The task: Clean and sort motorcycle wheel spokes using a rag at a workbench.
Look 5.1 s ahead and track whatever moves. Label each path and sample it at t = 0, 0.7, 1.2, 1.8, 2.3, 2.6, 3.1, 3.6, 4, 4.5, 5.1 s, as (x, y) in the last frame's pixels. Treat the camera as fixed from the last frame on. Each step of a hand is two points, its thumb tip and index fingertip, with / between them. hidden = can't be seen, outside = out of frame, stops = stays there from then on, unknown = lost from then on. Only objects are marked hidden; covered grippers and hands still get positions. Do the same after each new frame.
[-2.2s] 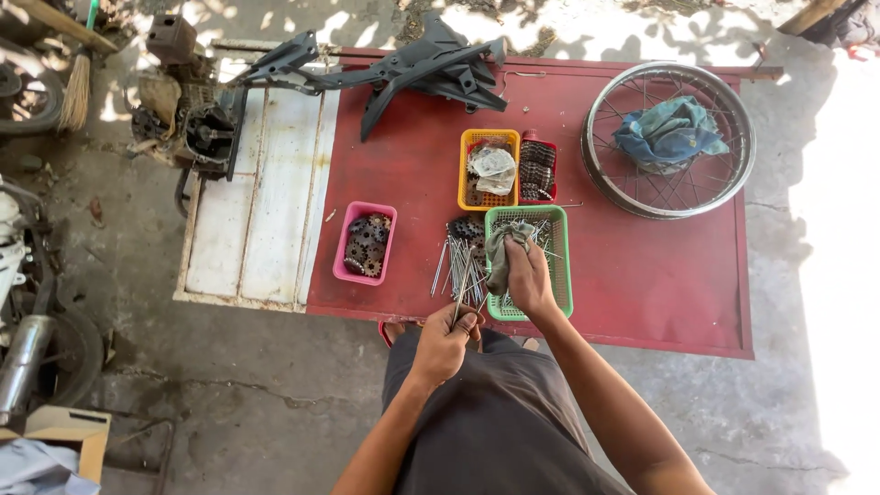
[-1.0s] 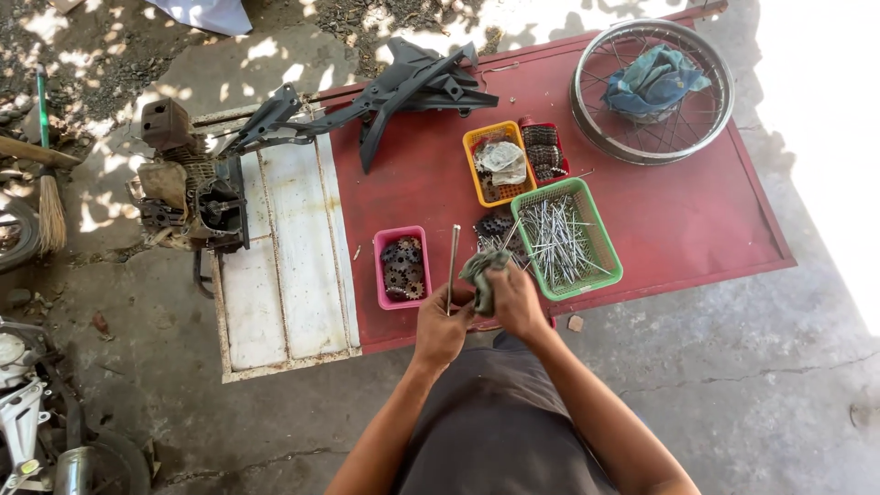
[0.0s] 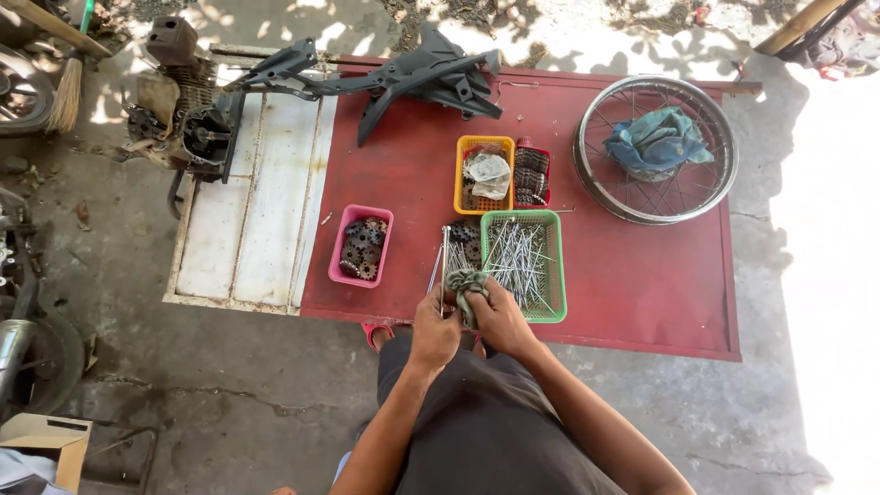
grey-green rag: (466, 290) (440, 248) (407, 279) (503, 265) (498, 269) (484, 251) (408, 292) (474, 269) (466, 283) (513, 266) (435, 274)
metal wheel spoke: (445, 288) (418, 286) (446, 250) (489, 295) (490, 297) (466, 286) (444, 265) (448, 303) (502, 248) (500, 299) (465, 236)
metal wheel spoke: (444, 269) (401, 267) (394, 250) (465, 270) (466, 269) (451, 281) (395, 261) (434, 288) (448, 254) (473, 277) (416, 248)
metal wheel spoke: (444, 269) (401, 267) (394, 250) (465, 270) (466, 269) (451, 281) (395, 261) (434, 288) (448, 254) (473, 277) (416, 248)
left hand: (466, 296)/(471, 303) (408, 303)/(414, 306) (403, 293)/(405, 293) (486, 312)/(481, 310) (486, 310)/(484, 310) (453, 317)/(460, 321) (416, 302)/(411, 307) (428, 321)/(434, 328) (475, 297)/(469, 298) (500, 315)/(496, 315) (440, 289)/(441, 289)
right hand: (465, 293)/(461, 297) (445, 238)/(428, 256) (410, 277)/(400, 287) (504, 259)/(493, 281) (506, 265)/(494, 279) (494, 248)/(480, 266) (408, 295)/(398, 294) (471, 270)/(468, 269) (464, 287)/(460, 300) (521, 260)/(510, 283) (434, 276)/(425, 280)

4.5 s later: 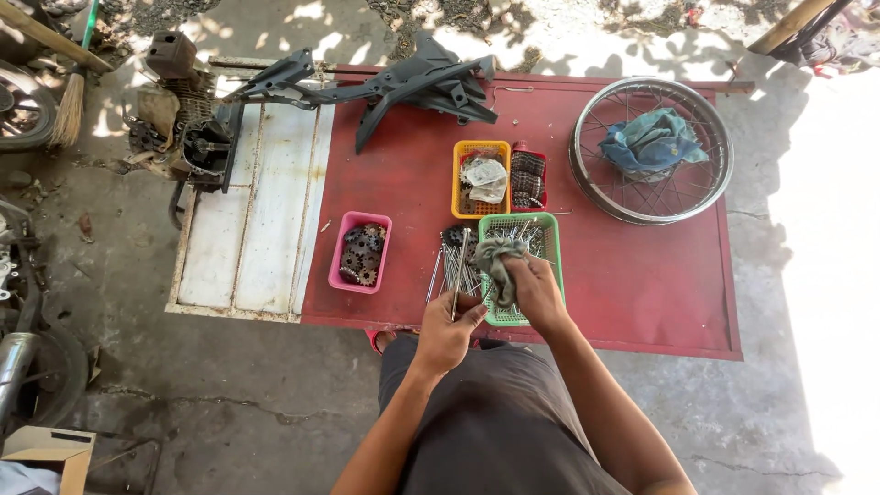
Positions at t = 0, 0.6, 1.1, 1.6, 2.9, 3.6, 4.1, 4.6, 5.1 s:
grey-green rag: (496, 263) (421, 272) (465, 290) (534, 280) (421, 271) (455, 261) (494, 229) (421, 274) (453, 250)
metal wheel spoke: (485, 296) (449, 234) (481, 269) (501, 263) hidden hidden hidden hidden hidden
metal wheel spoke: (459, 275) (402, 247) (451, 264) (478, 249) (443, 239) (471, 219) (481, 270) (437, 234) (426, 291)
metal wheel spoke: (459, 275) (402, 247) (451, 264) (478, 249) (397, 253) (434, 244) (449, 260) (405, 253) (412, 277)
left hand: (486, 311)/(483, 312) (426, 287)/(427, 287) (448, 294)/(456, 295) (471, 268)/(492, 274) (415, 289)/(411, 292) (454, 268)/(462, 274) (474, 294)/(473, 298) (429, 283)/(426, 288) (421, 313)/(418, 313)
right hand: (504, 256)/(494, 279) (420, 274)/(412, 279) (463, 291)/(466, 282) (534, 277)/(530, 290) (419, 265)/(413, 270) (449, 258)/(445, 265) (500, 220)/(496, 225) (423, 267)/(418, 279) (464, 246)/(459, 256)

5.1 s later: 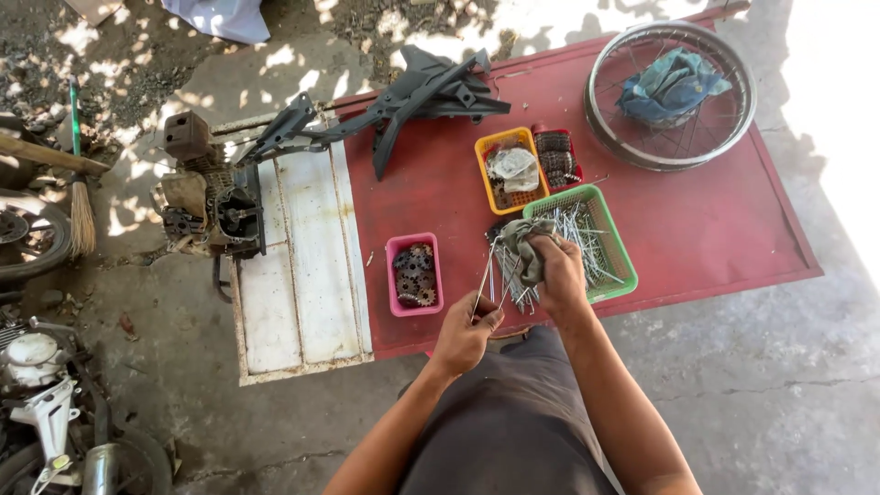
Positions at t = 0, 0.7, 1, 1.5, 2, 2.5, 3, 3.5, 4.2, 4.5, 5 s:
grey-green rag: (524, 243) (566, 260) (588, 226) (518, 271) (518, 250) (514, 287) (604, 233) (554, 284) (523, 260) (487, 296) (578, 234)
metal wheel spoke: (505, 292) (564, 222) (575, 268) (518, 225) (500, 293) (525, 240) (590, 284) (548, 239) (502, 303) (501, 250) (566, 282)
metal wheel spoke: (483, 282) (526, 251) (535, 266) (496, 248) (479, 281) (486, 260) (570, 284) (517, 268) (483, 291) (464, 264) (540, 276)
left hand: (503, 314)/(500, 315) (567, 285)/(561, 284) (579, 296)/(567, 302) (514, 281)/(527, 285) (490, 313)/(497, 315) (508, 296)/(508, 300) (585, 312)/(593, 315) (549, 302)/(552, 299) (495, 323)/(499, 324) (499, 304)/(491, 307) (559, 309)/(564, 312)
right hand: (532, 236)/(533, 248) (564, 255)/(568, 272) (585, 213)/(593, 226) (514, 271)/(511, 281) (522, 243)/(519, 252) (513, 280)/(509, 288) (605, 222)/(610, 236) (551, 290)/(551, 298) (527, 252)/(527, 264) (483, 303)/(480, 312) (582, 227)/(583, 241)

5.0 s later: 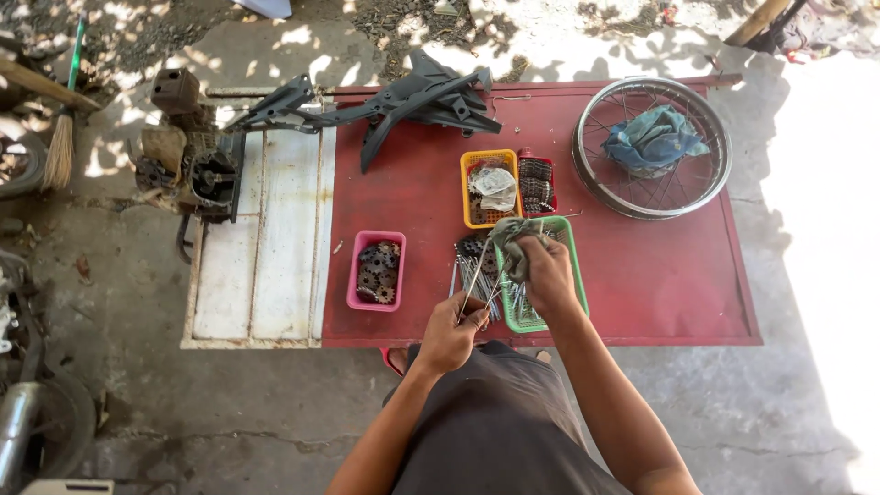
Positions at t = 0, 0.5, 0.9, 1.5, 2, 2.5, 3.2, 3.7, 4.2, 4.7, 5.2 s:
grey-green rag: (513, 243) (499, 300) (508, 261) (448, 314) (510, 276) (503, 307) (481, 270) (462, 311) (561, 294) (519, 286) (476, 294)
metal wheel spoke: (495, 287) (501, 258) (493, 295) (468, 275) (483, 312) (510, 263) (471, 312) (479, 273) (517, 292) hidden hidden
metal wheel spoke: (474, 278) (472, 277) (469, 283) (434, 283) (465, 303) (474, 279) (454, 295) (449, 292) (489, 269) (508, 302) (494, 246)
left hand: (486, 313)/(490, 316) (502, 306)/(505, 308) (492, 318)/(490, 317) (454, 328)/(451, 326) (467, 332)/(475, 338) (498, 317)/(501, 317) (473, 326)/(470, 325) (463, 328)/(452, 330) (490, 292)/(500, 301) (509, 309)/(518, 314) (464, 304)/(467, 306)
right hand: (518, 237)/(516, 250) (496, 301)/(497, 313) (506, 261)/(503, 273) (444, 312)/(441, 321) (518, 268)/(516, 278) (497, 304)/(500, 317) (481, 265)/(478, 275) (454, 312)/(454, 315) (559, 286)/(563, 306) (513, 285)/(512, 290) (468, 294)/(466, 300)

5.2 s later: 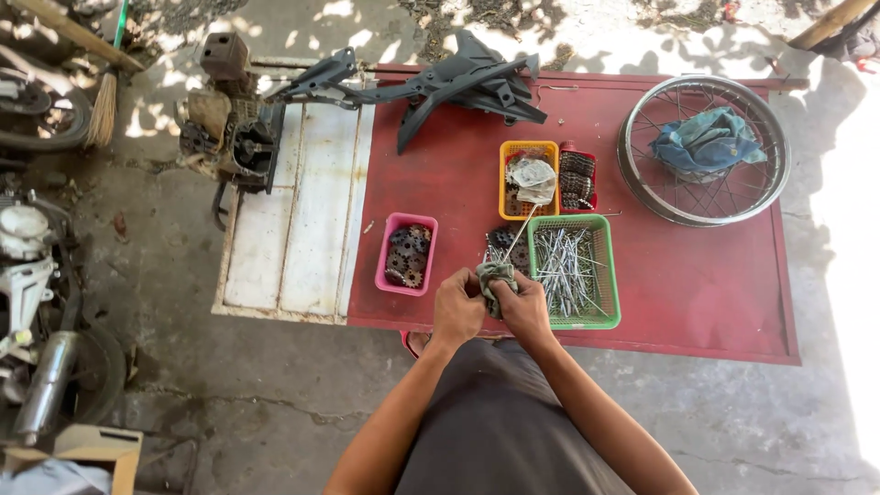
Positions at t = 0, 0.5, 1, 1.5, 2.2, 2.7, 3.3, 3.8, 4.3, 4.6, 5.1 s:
grey-green rag: (495, 282) (528, 261) (481, 281) (575, 250) (489, 274) (507, 269) (511, 272) (575, 241) (478, 260) (497, 252) (499, 255)
metal wheel spoke: (517, 237) (489, 303) (512, 242) (537, 283) (515, 233) (481, 294) (534, 230) (540, 274) (500, 214) (511, 226) (514, 222)
left hand: (482, 291)/(484, 294) (467, 327)/(472, 335) (475, 293)/(472, 291) (524, 318)/(529, 326) (478, 287)/(475, 289) (463, 320)/(464, 320) (499, 289)/(498, 289) (524, 298)/(527, 300) (477, 270)/(468, 275) (473, 296)/(472, 295) (491, 287)/(489, 284)
right hand: (487, 281)/(484, 287) (531, 255)/(527, 270) (474, 276)/(471, 290) (571, 242)/(573, 258) (483, 269)/(480, 284) (509, 264)/(507, 278) (506, 264)/(505, 280) (568, 231)/(572, 244) (468, 264)/(465, 267) (500, 252)/(494, 251) (500, 255)/(495, 264)

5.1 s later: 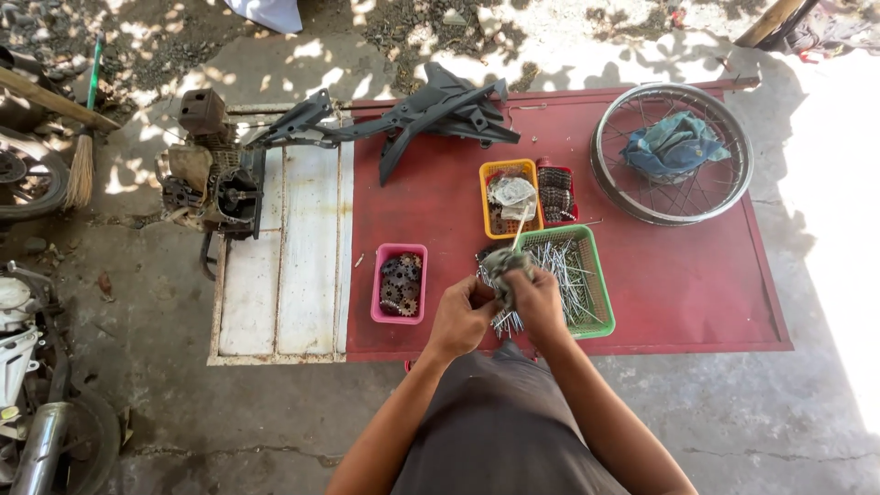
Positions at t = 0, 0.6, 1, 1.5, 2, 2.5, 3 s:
grey-green rag: (506, 272) (564, 253) (521, 268) (477, 285) (514, 294) (598, 300) (526, 305)
metal wheel spoke: (517, 239) (539, 291) (532, 236) (493, 245) (519, 265) (558, 298) hidden
left hand: (501, 305)/(498, 302) (526, 318)/(527, 319) (508, 302)/(511, 300) (472, 310)/(466, 312) (505, 322)/(510, 327) (563, 317)/(549, 307) (498, 324)/(494, 327)
right hand: (506, 273)/(502, 281) (564, 245)/(560, 253) (522, 261)/(514, 279) (468, 289)/(466, 294) (508, 299)/(508, 298) (593, 299)/(594, 302) (520, 307)/(524, 307)

